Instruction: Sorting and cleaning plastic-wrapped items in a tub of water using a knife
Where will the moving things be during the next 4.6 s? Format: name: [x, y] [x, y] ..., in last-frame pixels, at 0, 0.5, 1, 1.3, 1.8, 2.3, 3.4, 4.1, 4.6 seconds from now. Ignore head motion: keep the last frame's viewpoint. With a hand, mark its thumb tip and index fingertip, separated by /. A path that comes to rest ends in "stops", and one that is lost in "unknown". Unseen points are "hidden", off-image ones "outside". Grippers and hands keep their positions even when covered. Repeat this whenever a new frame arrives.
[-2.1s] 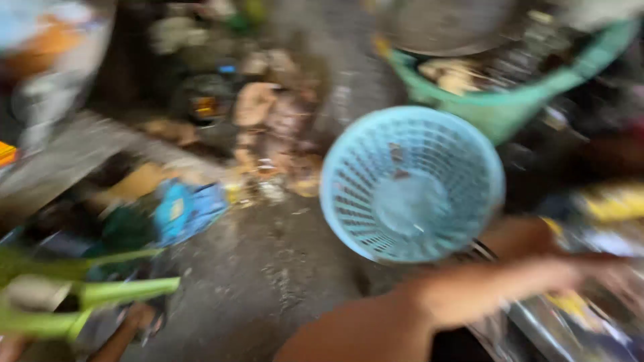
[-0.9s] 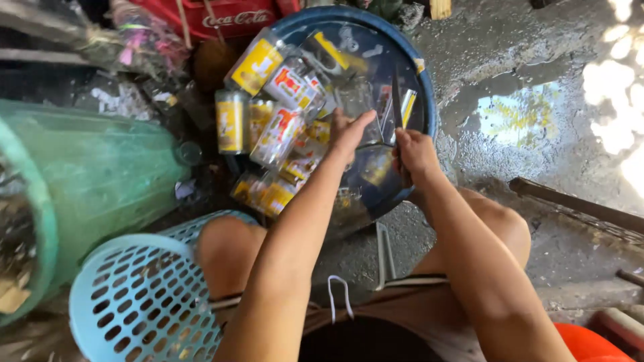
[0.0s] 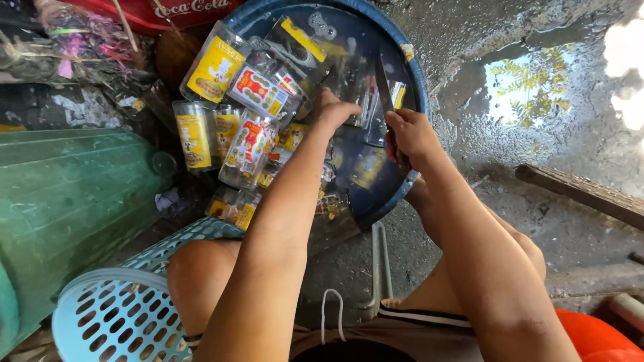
kitchen knife: [385, 99] [384, 93] [383, 89] [389, 84] [324, 195] [274, 224] [333, 213] [409, 122] [465, 92]
clear glass jar: [347, 82] [346, 92] [351, 91] [339, 101] [281, 161] [236, 221] [235, 256] [216, 267] [216, 267]
left hand: [360, 109]/[339, 99] [367, 119]/[333, 104] [366, 125]/[340, 103] [357, 113]/[333, 114] [281, 188]/[265, 165] [237, 242]/[214, 207] [227, 255]/[212, 260] [159, 274]/[135, 282] [384, 160]/[360, 135]
right hand: [389, 115]/[386, 119] [385, 112]/[382, 117] [381, 108]/[380, 111] [385, 106]/[381, 112] [323, 244]/[322, 215] [287, 257]/[291, 225] [355, 253]/[364, 259] [406, 159]/[406, 170] [448, 114]/[440, 98]

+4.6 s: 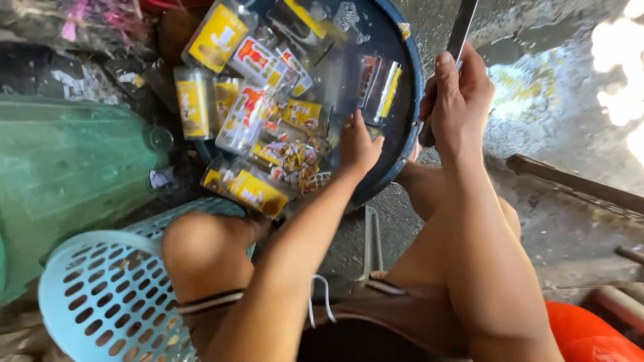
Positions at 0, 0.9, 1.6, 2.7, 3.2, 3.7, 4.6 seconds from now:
kitchen knife: [460, 35] [384, 100] [283, 196] [219, 216] [223, 191] [143, 226] [212, 187]
glass jar with yellow label: [379, 89] [309, 119] [252, 185] [195, 229] [187, 233] [177, 243] [170, 227]
left hand: [380, 136]/[357, 111] [311, 147]/[285, 128] [248, 214]/[215, 178] [206, 253]/[155, 235] [201, 255]/[151, 232] [191, 270]/[138, 244] [189, 255]/[149, 233]
right hand: [443, 55]/[436, 47] [371, 131]/[374, 132] [282, 231]/[290, 207] [228, 246]/[225, 216] [247, 218]/[249, 194] [211, 272]/[208, 241] [248, 242]/[234, 224]

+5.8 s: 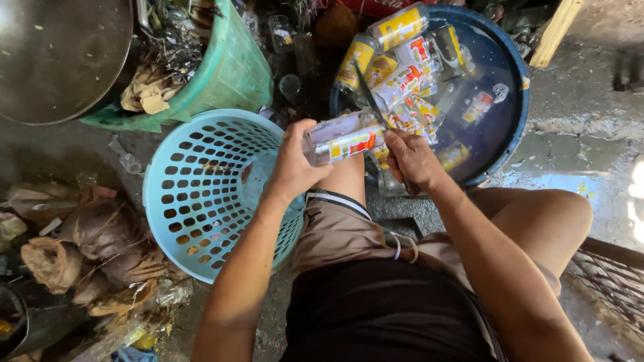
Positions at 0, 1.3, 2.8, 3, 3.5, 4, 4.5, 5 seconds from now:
kitchen knife: [371, 103] [385, 111] [321, 100] [311, 148] [366, 112] [378, 108] [338, 115] [321, 115]
glass jar with yellow label: [344, 138] [347, 133] [337, 126] [341, 135] [338, 128] [344, 142] [349, 141] [345, 126]
left hand: [335, 166]/[314, 121] [335, 159]/[314, 125] [333, 158]/[310, 125] [336, 155]/[313, 126] [334, 165]/[314, 127] [331, 168]/[313, 131] [333, 169]/[324, 135] [342, 158]/[316, 130]
right hand: [385, 135]/[383, 146] [384, 161]/[388, 156] [352, 172]/[353, 148] [343, 177]/[351, 173] [368, 168]/[370, 154] [380, 154]/[380, 136] [371, 168]/[371, 154] [370, 163]/[373, 163]

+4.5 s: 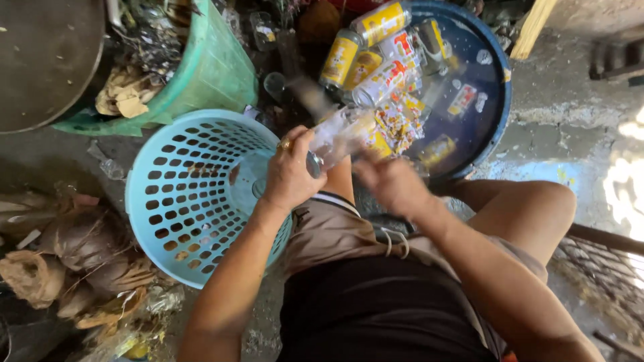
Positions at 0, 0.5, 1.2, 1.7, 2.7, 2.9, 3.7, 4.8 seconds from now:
kitchen knife: [324, 113] [308, 113] [318, 108] [339, 99] [479, 143] [474, 122] [357, 111] [365, 102]
glass jar with yellow label: [337, 138] [332, 123] [326, 128] [351, 121] [466, 98] [460, 95] [341, 122] [335, 136]
left hand: [322, 167]/[311, 133] [330, 156]/[303, 128] [326, 154]/[299, 126] [345, 154]/[323, 115] [448, 108]/[465, 85] [447, 107]/[460, 85] [340, 146]/[315, 104] [328, 164]/[305, 124]
right hand: [360, 165]/[359, 151] [359, 160]/[361, 159] [343, 175]/[342, 153] [376, 153]/[377, 149] [466, 145]/[463, 149] [464, 136]/[455, 139] [383, 164]/[382, 156] [370, 149]/[369, 130]

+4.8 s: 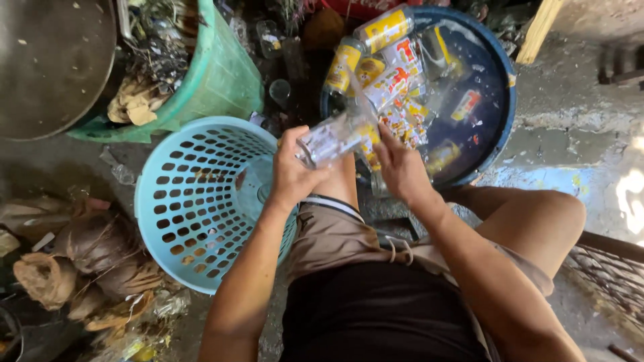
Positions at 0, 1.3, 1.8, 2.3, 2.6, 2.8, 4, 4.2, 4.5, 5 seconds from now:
kitchen knife: [364, 106] [362, 105] [351, 114] [430, 147] [458, 158] [453, 155] [393, 102] [369, 117] [361, 117] [382, 117]
glass jar with yellow label: [335, 139] [330, 131] [327, 129] [371, 113] [457, 98] [456, 90] [359, 115] [334, 129] [330, 139] [330, 138]
left hand: [328, 167]/[305, 127] [329, 160]/[305, 122] [328, 159]/[302, 124] [365, 140]/[355, 94] [442, 114]/[452, 86] [445, 106]/[457, 88] [338, 90]/[325, 99] [321, 127]/[302, 117] [311, 141]/[298, 134] [327, 167]/[300, 127]
right hand: [369, 151]/[369, 132] [360, 166]/[367, 171] [357, 158]/[356, 138] [428, 141]/[422, 149] [453, 160]/[443, 163] [448, 156]/[438, 159] [398, 150]/[394, 158] [379, 160]/[380, 171] [374, 161]/[380, 178] [381, 149]/[382, 144]

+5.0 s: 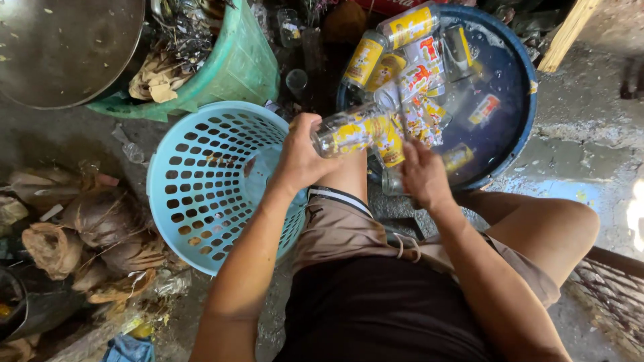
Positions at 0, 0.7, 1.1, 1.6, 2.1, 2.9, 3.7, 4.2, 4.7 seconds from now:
kitchen knife: [402, 116] [388, 115] [376, 117] [395, 117] [361, 99] [351, 98] [381, 109] [438, 133] [478, 150]
glass jar with yellow label: [348, 133] [353, 137] [353, 136] [362, 136] [352, 129] [344, 130] [345, 123] [421, 118] [483, 104]
left hand: [343, 161]/[320, 119] [345, 161]/[330, 125] [342, 160]/[334, 122] [342, 164]/[339, 128] [349, 156]/[327, 120] [340, 156]/[325, 117] [342, 142]/[321, 114] [408, 139]/[407, 100] [466, 111]/[484, 91]
right hand: [399, 147]/[399, 143] [390, 151]/[388, 132] [376, 176]/[378, 168] [379, 167]/[391, 169] [373, 157]/[374, 132] [364, 162]/[367, 139] [377, 152]/[381, 130] [451, 145]/[445, 150] [469, 154]/[466, 160]

